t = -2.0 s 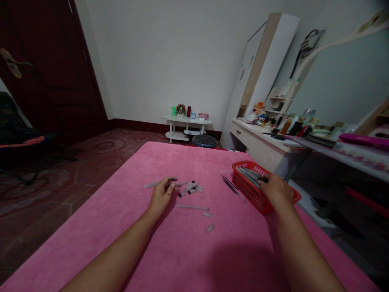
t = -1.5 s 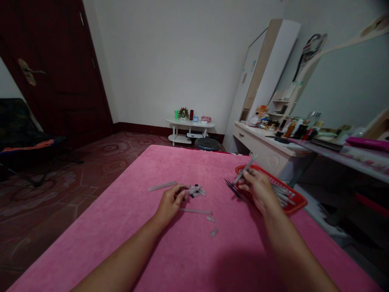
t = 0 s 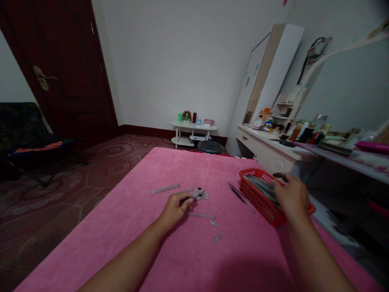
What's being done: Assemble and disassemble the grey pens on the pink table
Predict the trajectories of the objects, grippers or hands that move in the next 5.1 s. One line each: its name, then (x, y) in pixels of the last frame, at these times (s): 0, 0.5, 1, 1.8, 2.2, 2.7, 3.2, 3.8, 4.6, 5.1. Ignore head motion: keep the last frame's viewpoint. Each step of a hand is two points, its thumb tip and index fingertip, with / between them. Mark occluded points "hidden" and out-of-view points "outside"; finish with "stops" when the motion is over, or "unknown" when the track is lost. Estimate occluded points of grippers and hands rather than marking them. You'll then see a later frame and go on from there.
grey pen: (166, 188) (166, 188) (166, 188) (166, 188) (168, 189) (167, 190) (172, 186) (179, 191) stops
black ink refill: hidden hidden hidden hidden hidden hidden hidden (234, 190) (221, 205) (222, 203)
left hand: (193, 200)/(197, 201) (181, 201)/(185, 187) (180, 192)/(178, 180) (168, 188)/(169, 184) (167, 191)/(170, 186) (166, 188)/(169, 187) (174, 188)/(177, 185) (179, 192)/(184, 191) (184, 194)/(188, 194) (184, 195)/(188, 195)
right hand: (274, 179)/(273, 176) (257, 175)/(255, 172) (248, 177)/(244, 174) (231, 193)/(228, 190) (222, 201)/(219, 199) (221, 201)/(218, 199) (208, 206)/(205, 206) (238, 198)/(238, 194) (227, 205)/(232, 206) (229, 209)/(229, 208)

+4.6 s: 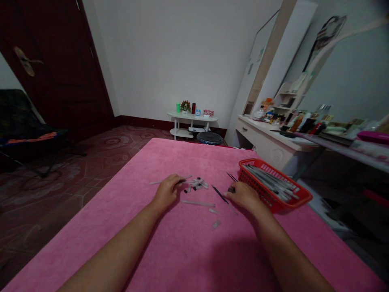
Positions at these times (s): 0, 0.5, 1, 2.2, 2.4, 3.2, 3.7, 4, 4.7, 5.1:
grey pen: (181, 182) (180, 182) (181, 184) (175, 176) (172, 174) (176, 178) (185, 184) (186, 185) stops
black ink refill: (220, 194) (221, 192) (209, 186) hidden hidden hidden hidden hidden hidden hidden
left hand: (183, 184)/(187, 184) (183, 184)/(187, 184) (184, 185)/(188, 186) (177, 179)/(181, 175) (175, 177)/(178, 174) (178, 181)/(184, 179) (187, 185)/(191, 187) (187, 185)/(191, 186) (188, 189)/(193, 188) (188, 188)/(193, 187)
right hand: (226, 194)/(230, 195) (228, 197)/(227, 197) (218, 190)/(212, 188) (213, 180)/(212, 176) (204, 187)/(200, 184) (199, 183)/(196, 182) (202, 183)/(202, 180) (203, 184)/(201, 182) stops

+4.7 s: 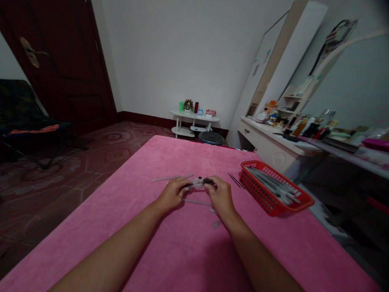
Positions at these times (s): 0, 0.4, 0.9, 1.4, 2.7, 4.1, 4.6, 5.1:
grey pen: (191, 186) (192, 185) (194, 186) (194, 187) (195, 185) (195, 187) (229, 171) (227, 173)
left hand: (190, 187)/(195, 187) (190, 187)/(194, 186) (190, 188)/(197, 185) (191, 189)/(198, 185) (191, 188)/(196, 186) (192, 191)/(198, 188) (187, 183)/(190, 182) (199, 205)/(199, 195)
right hand: (208, 185)/(203, 182) (207, 185)/(202, 183) (207, 181)/(204, 192) (205, 182)/(206, 195) (205, 183)/(205, 189) (201, 190)/(197, 189) (238, 169)/(238, 169) (236, 170)/(237, 170)

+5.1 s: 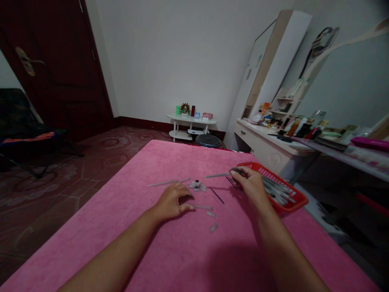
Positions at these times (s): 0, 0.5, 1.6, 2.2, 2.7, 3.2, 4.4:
grey pen: (221, 175) (219, 176) (208, 181) (205, 179) (203, 180) (196, 181) (194, 184)
left hand: (195, 208)/(195, 198) (183, 189)/(190, 187) (183, 187)/(184, 186) (180, 181)/(181, 173) (175, 176)/(172, 176) (175, 175)/(171, 180) (182, 184)/(180, 182)
right hand: (230, 172)/(231, 172) (228, 173)/(228, 174) (218, 176)/(218, 177) (216, 176)/(216, 176) (214, 177)/(214, 177) (206, 181)/(206, 180) (209, 183)/(208, 185)

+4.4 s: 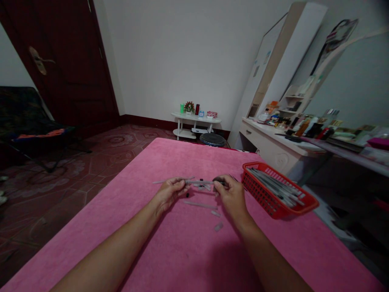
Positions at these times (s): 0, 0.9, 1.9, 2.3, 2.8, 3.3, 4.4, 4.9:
grey pen: (200, 182) (201, 186) (268, 174) (265, 174) (251, 165) (210, 181) (255, 158) (263, 175)
left hand: (187, 183)/(186, 180) (187, 183)/(190, 182) (180, 182)/(182, 176) (181, 185)/(183, 181) (183, 180)/(186, 175) (192, 186)/(195, 179) (190, 185)/(192, 185) (179, 184)/(180, 178)

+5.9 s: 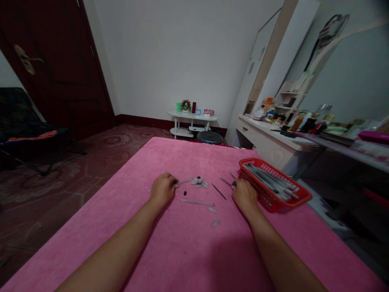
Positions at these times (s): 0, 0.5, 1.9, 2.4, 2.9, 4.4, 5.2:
grey pen barrel: (182, 182) (183, 177) (170, 170) (180, 179) (189, 185) (193, 188) (194, 189)
black ink refill: (228, 183) (208, 181) hidden hidden hidden hidden hidden
small black pen end cap: (185, 193) (185, 193) (185, 193) (194, 187) (200, 184) hidden hidden
left hand: (178, 185)/(178, 183) (176, 179)/(178, 178) (172, 172)/(175, 169) (183, 180)/(187, 178) (185, 188)/(192, 186) (187, 192)/(197, 189) (188, 193)/(198, 190)
right hand: (234, 186)/(234, 186) (216, 183)/(210, 182) (196, 191)/(189, 188) (194, 189)/(192, 189) (202, 186)/(199, 181) (202, 186)/(201, 192) (201, 188)/(200, 188)

